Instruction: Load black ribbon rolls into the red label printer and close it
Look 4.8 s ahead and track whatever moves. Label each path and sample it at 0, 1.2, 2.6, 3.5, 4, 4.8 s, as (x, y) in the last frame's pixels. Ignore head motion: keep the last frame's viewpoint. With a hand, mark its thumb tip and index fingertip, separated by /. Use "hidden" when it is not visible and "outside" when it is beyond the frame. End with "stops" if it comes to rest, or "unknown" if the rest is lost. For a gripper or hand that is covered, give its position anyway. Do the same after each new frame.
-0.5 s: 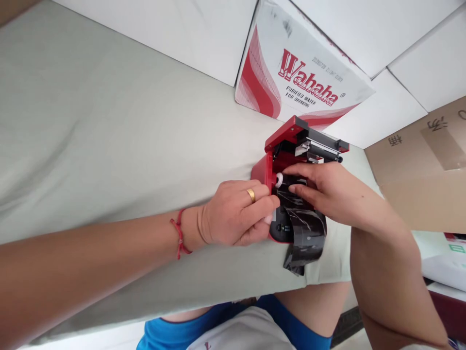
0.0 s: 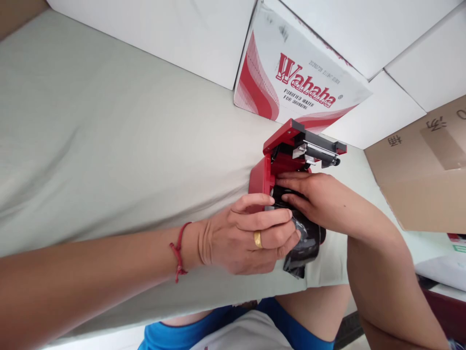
red label printer with hinged lid: (285, 181) (292, 190) (286, 186) (291, 191) (289, 191) (285, 187)
black ribbon roll: (295, 270) (295, 270) (295, 270) (295, 270) (369, 264) (291, 207)
black ribbon roll: (297, 209) (300, 233) (294, 208) (329, 258) stops
left hand: (281, 249)/(293, 241) (265, 214)/(287, 206) (278, 220)/(278, 145) (273, 215)/(281, 149) (274, 216)/(282, 151) (276, 216)/(285, 152)
right hand: (286, 194)/(273, 192) (319, 219)/(303, 207) (301, 192)/(289, 184) (325, 223)/(321, 208) (372, 269)/(345, 243) (290, 192)/(291, 201)

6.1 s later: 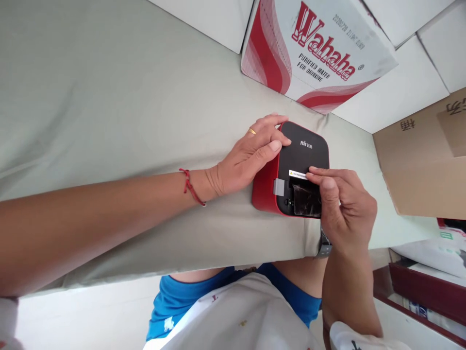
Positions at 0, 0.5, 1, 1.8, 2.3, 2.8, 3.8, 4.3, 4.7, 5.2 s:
red label printer with hinged lid: (294, 169) (293, 171) (295, 170) (294, 159) (297, 163) (297, 162) (297, 163) (295, 163) (296, 163) (290, 161)
black ribbon roll: (306, 199) (306, 199) (304, 200) (298, 179) (339, 213) (298, 250) stops
black ribbon roll: (325, 244) (325, 244) (325, 244) (325, 244) (330, 226) (332, 218) (335, 198) (336, 186) (322, 187) (300, 188)
left hand: (282, 147)/(293, 150) (285, 195)/(302, 134) (286, 194)/(299, 120) (283, 190)/(293, 116) (282, 189)/(297, 116) (281, 188)/(295, 117) (279, 187)/(296, 111) (277, 184)/(293, 111) (280, 186)/(297, 107) (276, 183)/(291, 110)
right hand: (321, 184)/(305, 178) (315, 198)/(306, 187) (313, 227)/(306, 215) (295, 173)/(287, 164) (345, 212)/(338, 197) (332, 212)/(328, 201) unknown

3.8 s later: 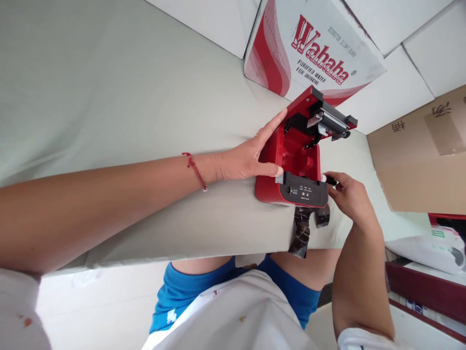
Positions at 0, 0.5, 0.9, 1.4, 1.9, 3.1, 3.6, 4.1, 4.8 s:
black ribbon roll: (331, 191) (332, 180) (319, 180) (299, 180) (300, 182) (300, 182) (305, 193) (304, 193) (301, 178)
left hand: (280, 178)/(295, 110) (279, 175)/(293, 110) (282, 176)/(296, 106) (278, 175)/(291, 109) (279, 175)/(292, 109) (288, 170)/(298, 170) (282, 177)/(300, 135) (281, 169)/(302, 113) (284, 201)/(290, 196)

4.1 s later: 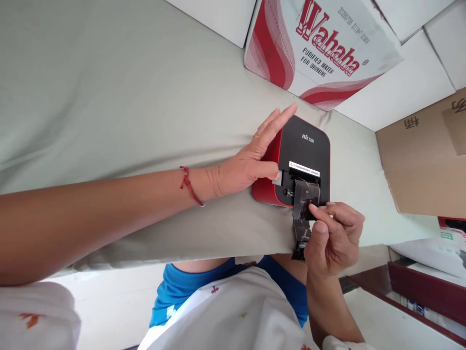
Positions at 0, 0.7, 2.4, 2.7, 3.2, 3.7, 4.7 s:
black ribbon roll: (300, 243) (300, 243) (300, 243) (300, 243) (301, 231) (347, 246) (295, 181)
black ribbon roll: (306, 199) (303, 181) hidden (323, 233) stops
left hand: (282, 170)/(306, 108) (283, 205)/(291, 199) (275, 241)/(260, 252) (287, 251)/(259, 251) (289, 240)/(268, 246) (292, 256)/(275, 258) (302, 231)/(304, 235)
right hand: (316, 221)/(310, 207) (303, 163)/(293, 151) unknown

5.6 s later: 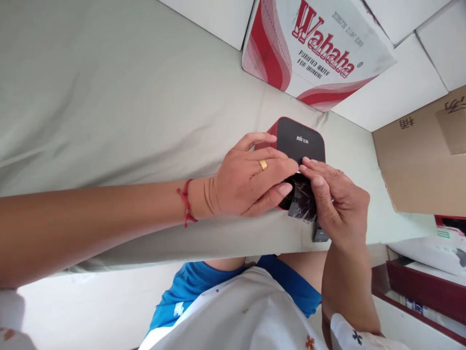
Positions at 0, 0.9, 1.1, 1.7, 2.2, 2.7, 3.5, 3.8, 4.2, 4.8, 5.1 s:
red label printer with hinged lid: (295, 160) (294, 165) (295, 166) (295, 161) (300, 163) (300, 166) stops
black ribbon roll: (302, 199) (302, 199) (302, 199) (299, 181) (304, 187) (303, 187) (323, 197) (323, 197) (323, 197) (305, 206) (314, 205)
left hand: (289, 195)/(299, 178) (279, 167)/(291, 161) (282, 167)/(290, 162) (279, 149)/(289, 120) (311, 96)/(313, 106) (334, 69)/(323, 103) (285, 166)/(289, 167) (286, 163)/(290, 169) (286, 163)/(293, 168) (285, 188)/(295, 134) (285, 188)/(294, 130)
right hand: (312, 182)/(297, 171) (306, 184)/(294, 171) (306, 185)/(294, 170) (294, 216)/(287, 209) (289, 229)/(286, 217) (291, 235)/(287, 224) (321, 212)/(329, 185) (326, 198)/(319, 171) (319, 199)/(319, 173) (292, 228)/(296, 198) (337, 198)/(298, 184)

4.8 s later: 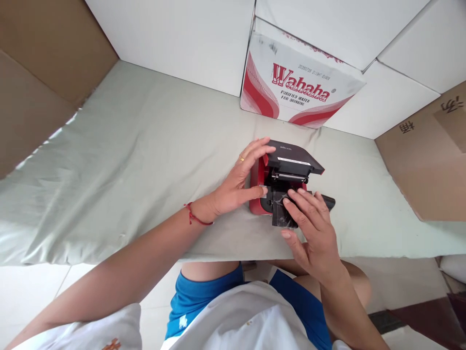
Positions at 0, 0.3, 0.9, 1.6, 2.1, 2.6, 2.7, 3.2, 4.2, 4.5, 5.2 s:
black ribbon roll: (285, 207) (285, 204) (279, 197) (279, 196) (283, 200) (289, 195) (289, 195) (285, 201) (284, 187) (285, 179) (293, 229)
left hand: (271, 195)/(276, 152) (272, 195)/(276, 149) (273, 191)/(277, 143) (270, 193)/(274, 142) (263, 186)/(270, 178) (260, 182)/(273, 183) (259, 180)/(273, 182) (267, 192)/(274, 168) (266, 193)/(262, 141) (266, 193)/(264, 142) (266, 190)/(267, 143)
right hand: (283, 230)/(283, 203) (308, 198)/(283, 190) (271, 186)/(279, 203) (286, 230)/(284, 201) (287, 235)/(283, 209) (310, 204)/(301, 180) (309, 203)/(300, 182) (293, 220)/(288, 200) (288, 171)/(282, 169) (291, 181)/(288, 172) unknown

